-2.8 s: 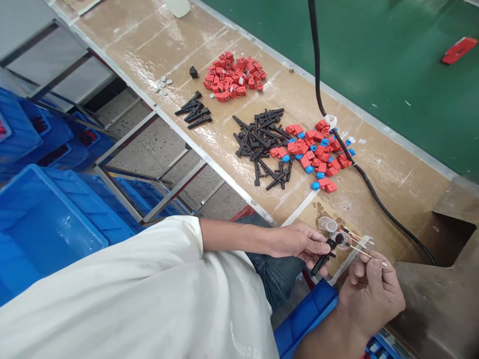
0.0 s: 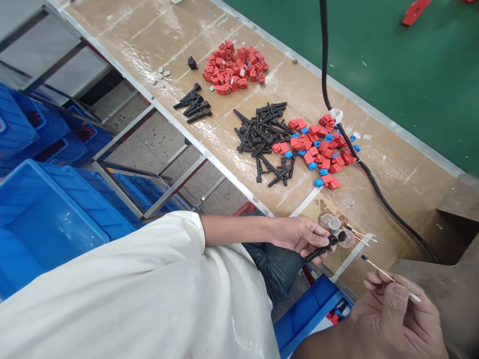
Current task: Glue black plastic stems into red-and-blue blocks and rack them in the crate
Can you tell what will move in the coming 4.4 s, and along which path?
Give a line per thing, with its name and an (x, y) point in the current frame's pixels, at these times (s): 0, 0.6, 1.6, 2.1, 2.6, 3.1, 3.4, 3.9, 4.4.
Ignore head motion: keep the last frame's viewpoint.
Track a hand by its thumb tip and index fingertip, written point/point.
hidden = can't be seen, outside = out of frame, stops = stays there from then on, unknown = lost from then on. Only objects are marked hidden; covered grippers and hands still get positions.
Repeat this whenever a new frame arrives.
black plastic stem: (320, 250) (319, 251) (258, 231) (251, 224) (250, 222) (251, 229) (249, 252) (262, 244) (262, 243)
red-and-blue block: (327, 182) (327, 182) (327, 182) (314, 179) (311, 198) (294, 253) (283, 260) (272, 265) (299, 266)
wooden cotton swab: (390, 277) (361, 261) hidden hidden hidden hidden hidden hidden hidden
left hand: (336, 244)/(331, 251) (336, 245)/(331, 250) (262, 220)/(274, 229) (256, 213)/(265, 221) (252, 213)/(263, 218) (256, 225)/(261, 227) (257, 244)/(257, 245) (268, 241)/(268, 242) (268, 237)/(275, 240)
right hand: (391, 278)/(393, 284) (361, 262)/(364, 259) (324, 184)/(330, 175) (311, 184)/(313, 173) (293, 199)/(316, 195) (294, 256)/(292, 238) (287, 263)/(286, 251) (275, 274)/(280, 257) (297, 269)/(308, 255)

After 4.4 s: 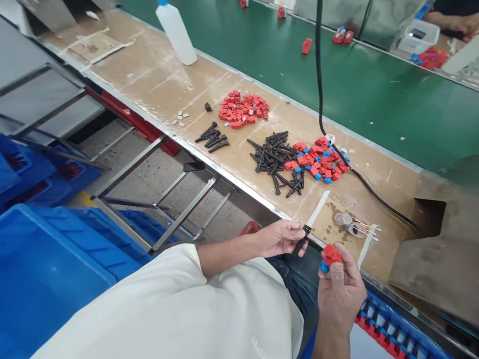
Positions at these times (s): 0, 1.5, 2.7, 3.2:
black plastic stem: (301, 241) (304, 247) (314, 277) (313, 281)
red-and-blue block: (330, 258) (314, 248) (312, 289) (315, 293)
left hand: (308, 234)/(308, 239) (311, 256)/(300, 250) (297, 302)/(305, 279) (295, 311)/(308, 279)
right hand: (331, 259)/(334, 248) (314, 254)/(323, 245) (297, 286)/(313, 274) (302, 295)/(313, 277)

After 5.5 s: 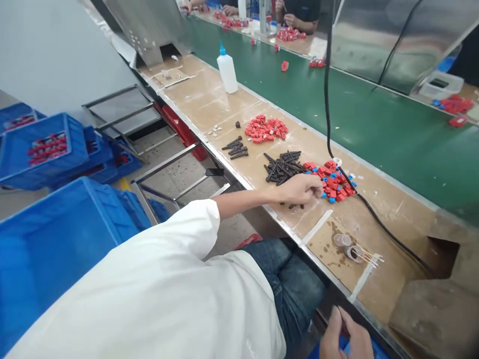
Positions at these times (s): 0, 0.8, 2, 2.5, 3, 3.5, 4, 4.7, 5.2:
wooden cotton swab: hidden hidden (368, 256) (370, 272) (366, 273) (367, 275) (368, 263) (368, 269) (368, 269)
black plastic stem: hidden hidden (315, 236) (325, 249) (323, 249) (322, 250) (322, 237) (321, 242) (321, 242)
left hand: (313, 198)/(322, 204) (292, 159)/(295, 158) (324, 235)/(318, 241) (325, 252)/(323, 250) (326, 255)/(324, 251) (324, 253)/(322, 250) (327, 241)/(324, 242) (322, 244)/(323, 244) (322, 244)/(323, 244)
right hand: (331, 303)/(334, 300) (309, 255)/(309, 254) (369, 258)/(366, 257) (366, 264)/(361, 267) (366, 271)/(357, 264) (366, 270)/(357, 267) (369, 265)/(366, 258) (367, 267)/(360, 261) (367, 268)/(357, 262)

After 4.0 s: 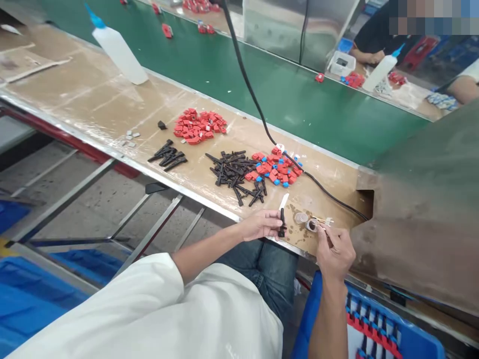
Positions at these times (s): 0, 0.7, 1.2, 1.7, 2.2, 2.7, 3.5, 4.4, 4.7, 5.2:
wooden cotton swab: (321, 228) (322, 233) (323, 233) (324, 232) (324, 232) (328, 229) (334, 233) (316, 245) (306, 250) (309, 250)
black plastic stem: (282, 222) (282, 226) (282, 227) (283, 228) (282, 228) (287, 221) (301, 222) (299, 226) (297, 225) (294, 225)
left hand: (286, 225)/(285, 225) (283, 229)/(285, 227) (283, 229)/(285, 228) (283, 230)/(286, 229) (283, 228)/(285, 227) (291, 222)/(290, 224) (305, 222)/(306, 223) (303, 229)/(307, 231) (301, 227)/(305, 230) (297, 230)/(301, 233)
right hand: (322, 230)/(319, 225) (322, 232)/(316, 228) (322, 233)/(314, 230) (323, 235)/(315, 232) (325, 233)/(318, 232) (333, 229)/(330, 229) (342, 235)/(339, 236) (318, 248)/(316, 243) (309, 252)/(305, 250) (309, 253)/(308, 249)

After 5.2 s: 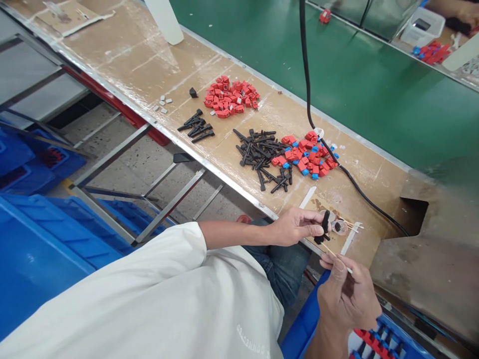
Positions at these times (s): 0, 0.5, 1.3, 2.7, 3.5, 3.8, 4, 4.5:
wooden cotton swab: (337, 257) (333, 254) (340, 252) (347, 228) hidden hidden hidden hidden
black plastic stem: (323, 226) (318, 230) (312, 218) (301, 211) (298, 208) (296, 207) (296, 205) (287, 200)
red-and-blue block: hidden hidden hidden hidden (316, 168) (323, 162) (334, 172) (317, 208)
left hand: (329, 234)/(329, 235) (327, 237)/(324, 241) (314, 220)/(317, 224) (303, 213)/(306, 215) (297, 207)/(305, 211) (295, 207)/(304, 210) (295, 206)/(304, 208) (285, 200)/(295, 202)
right hand: (336, 260)/(337, 256) (331, 255)/(332, 251) (345, 253)/(345, 253) (358, 233)/(374, 227) (313, 171)/(317, 172) (317, 166)/(325, 166) (327, 169)/(330, 171) (314, 207)/(310, 200)

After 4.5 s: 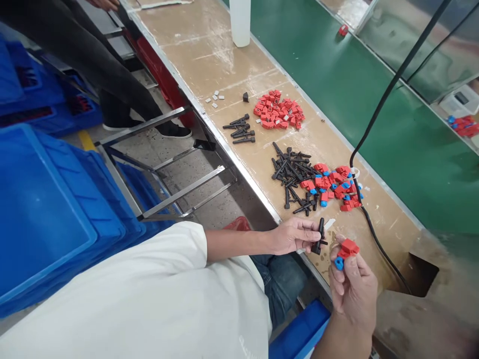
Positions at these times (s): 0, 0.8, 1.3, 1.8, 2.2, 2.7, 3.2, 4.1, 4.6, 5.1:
black plastic stem: (319, 235) (319, 258) (322, 260) (325, 258) (330, 257) (328, 253) (308, 260) (324, 259) (310, 296) outside
red-and-blue block: (346, 252) (362, 307) (329, 292) (324, 282) (321, 274) (321, 273) (311, 283) (323, 283) (312, 319) outside
left hand: (322, 237)/(323, 238) (326, 262)/(319, 260) (329, 265)/(317, 260) (337, 269)/(317, 260) (340, 270)/(321, 257) (334, 263)/(322, 259) (327, 272)/(332, 289) (319, 274)/(334, 280) (314, 321)/(321, 318) outside
right hand: (346, 252)/(337, 240) (364, 324)/(364, 309) (331, 296)/(326, 283) unknown

